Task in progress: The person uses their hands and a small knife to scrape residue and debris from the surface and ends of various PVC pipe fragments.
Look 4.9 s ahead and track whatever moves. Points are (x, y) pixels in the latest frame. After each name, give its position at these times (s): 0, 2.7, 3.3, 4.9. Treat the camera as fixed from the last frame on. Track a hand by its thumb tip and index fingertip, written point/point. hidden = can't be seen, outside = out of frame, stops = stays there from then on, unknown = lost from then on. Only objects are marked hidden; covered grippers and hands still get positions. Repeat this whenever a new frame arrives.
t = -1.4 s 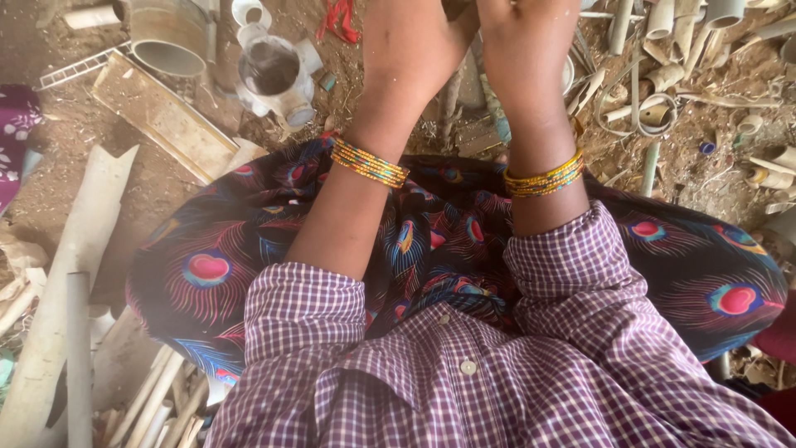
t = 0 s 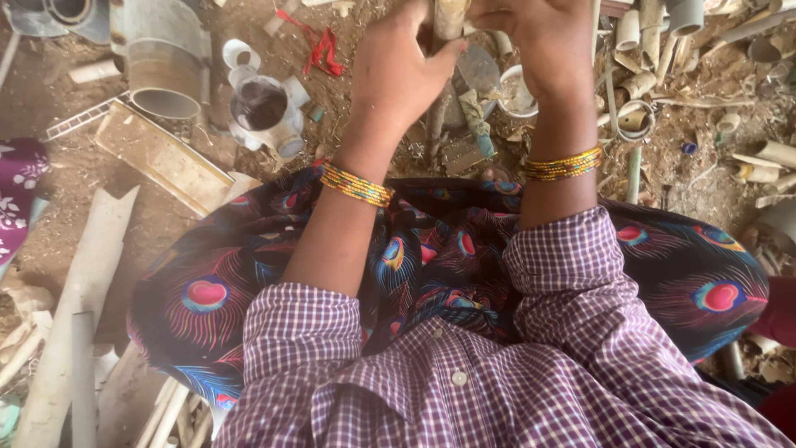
long dirty cream PVC pipe: (449, 22) (435, 80) outside hidden
left hand: (461, 40)/(448, 24) (464, 20)/(453, 9) (470, 26)/(453, 9) unknown
right hand: outside (493, 7)/(496, 7) (506, 1)/(487, 14) unknown

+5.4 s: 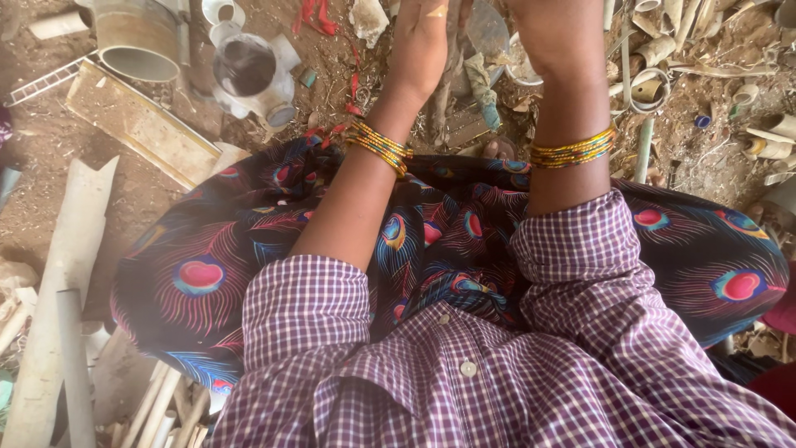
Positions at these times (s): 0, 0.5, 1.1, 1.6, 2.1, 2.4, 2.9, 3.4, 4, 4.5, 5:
long dirty cream PVC pipe: (448, 56) (436, 54) (467, 66) (456, 54) (467, 46) (459, 31) outside outside outside outside outside

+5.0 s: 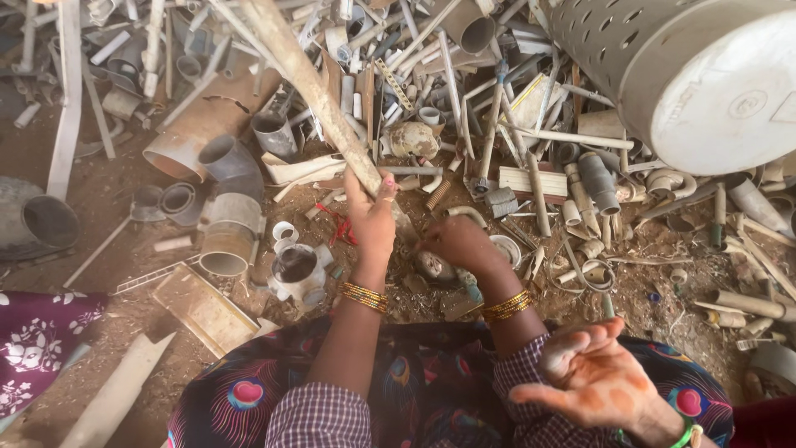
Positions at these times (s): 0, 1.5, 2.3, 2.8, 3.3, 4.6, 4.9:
long dirty cream PVC pipe: (336, 131) (333, 155) (371, 149) (343, 150) (371, 151) (371, 148) (362, 150)
left hand: (390, 177)/(359, 150) (374, 174)/(355, 160) (414, 171)/(415, 153) (391, 168)/(387, 157) (409, 176)/(405, 160) (407, 175)/(395, 150) (398, 171)/(387, 149)
right hand: (422, 244)/(426, 247) (423, 288)/(421, 294) (434, 194)/(433, 196) (416, 254)/(420, 254) (430, 214)/(435, 193) (440, 205)/(445, 197) (419, 215)/(424, 203)

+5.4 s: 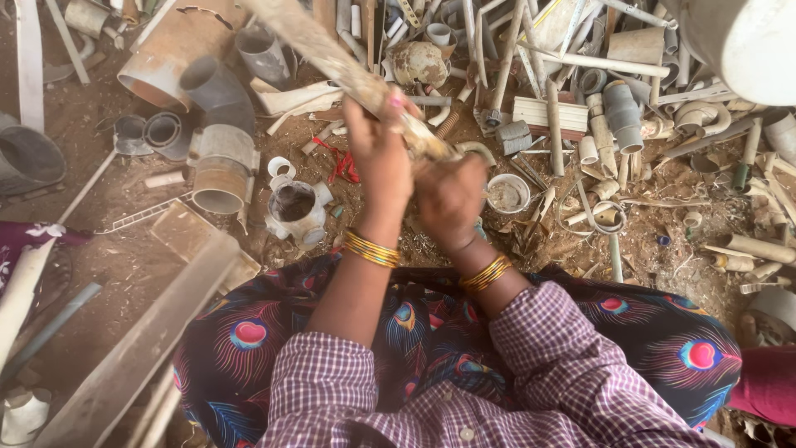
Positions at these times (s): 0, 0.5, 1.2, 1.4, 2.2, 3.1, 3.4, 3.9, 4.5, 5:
long dirty cream PVC pipe: (351, 77) (330, 84) (347, 77) (340, 75) (361, 94) (373, 109) (364, 107) (364, 104) (370, 100) (366, 76)
left hand: (397, 101)/(375, 78) (376, 95)/(354, 68) (432, 111)/(422, 83) (415, 102)/(402, 78) (389, 119)/(384, 93) (393, 108)/(393, 103) (387, 107)/(387, 102) (387, 106)/(386, 102) (395, 111)/(390, 98) (400, 113)/(391, 101)
right hand: (418, 169)/(418, 174) (401, 205)/(403, 186) (470, 135)/(468, 138) (441, 157)/(432, 161) (454, 197)/(444, 191) (429, 189)/(420, 187) (426, 203)/(429, 199) (422, 207)/(422, 199) (426, 207)/(429, 201) (422, 208)/(423, 205)

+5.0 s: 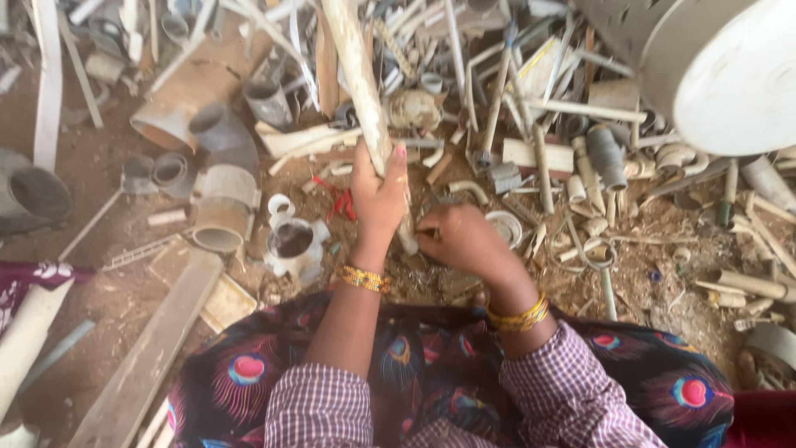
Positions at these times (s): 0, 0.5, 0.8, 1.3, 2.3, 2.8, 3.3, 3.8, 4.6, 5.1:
long dirty cream PVC pipe: (369, 115) (376, 120) (377, 133) (391, 126) (417, 143) (417, 138) (390, 135) (372, 139) (375, 141) (379, 141)
left hand: (401, 148)/(392, 137) (403, 143)/(395, 136) (399, 136)/(396, 126) (405, 141)/(397, 114) (434, 152)/(418, 125) (429, 149)/(422, 117) (421, 146)/(388, 139) (402, 144)/(366, 144) (401, 142)/(367, 140) (414, 142)/(374, 137)
right hand: (420, 237)/(421, 234) (418, 236)/(428, 238) (421, 220)/(415, 219) (408, 218)/(416, 187) (444, 206)/(444, 207) (468, 188)/(459, 194) (435, 208)/(434, 190) (420, 251)/(426, 253) (420, 230)/(423, 228) (413, 228)/(419, 176)

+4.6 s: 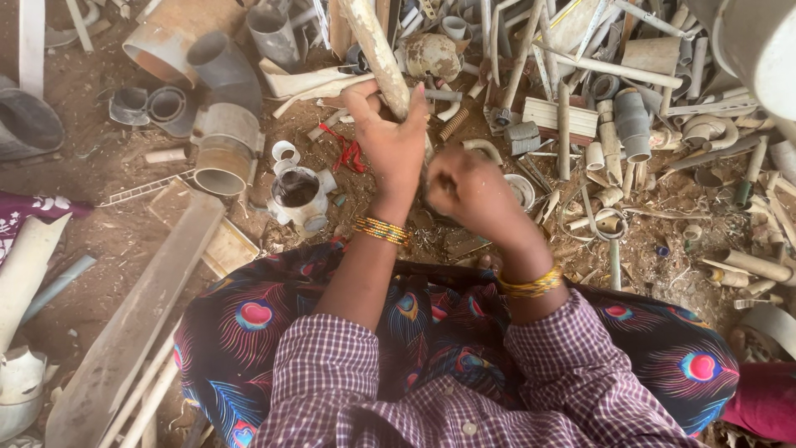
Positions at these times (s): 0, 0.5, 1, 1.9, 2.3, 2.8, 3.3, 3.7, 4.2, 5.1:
long dirty cream PVC pipe: (392, 85) (397, 84) (442, 60) (442, 38) (456, 37) (458, 110) (451, 119) (430, 97) (443, 91) (445, 101)
left hand: (420, 88)/(383, 83) (435, 88)/(392, 80) (433, 81)/(434, 73) (444, 92)/(448, 73) (450, 107)/(451, 105) (454, 151)/(447, 127) (437, 143)/(422, 114) (426, 138)/(421, 113) (439, 156)/(434, 118) (448, 156)/(446, 114)
right hand: (433, 187)/(437, 185) (425, 185)/(437, 127) (449, 126)/(439, 133) (452, 68)/(451, 70) (420, 111)/(419, 113) (490, 95)/(483, 93) (444, 131)/(444, 108) (443, 133)/(440, 113) (453, 134)/(452, 135) (469, 115)/(466, 104)

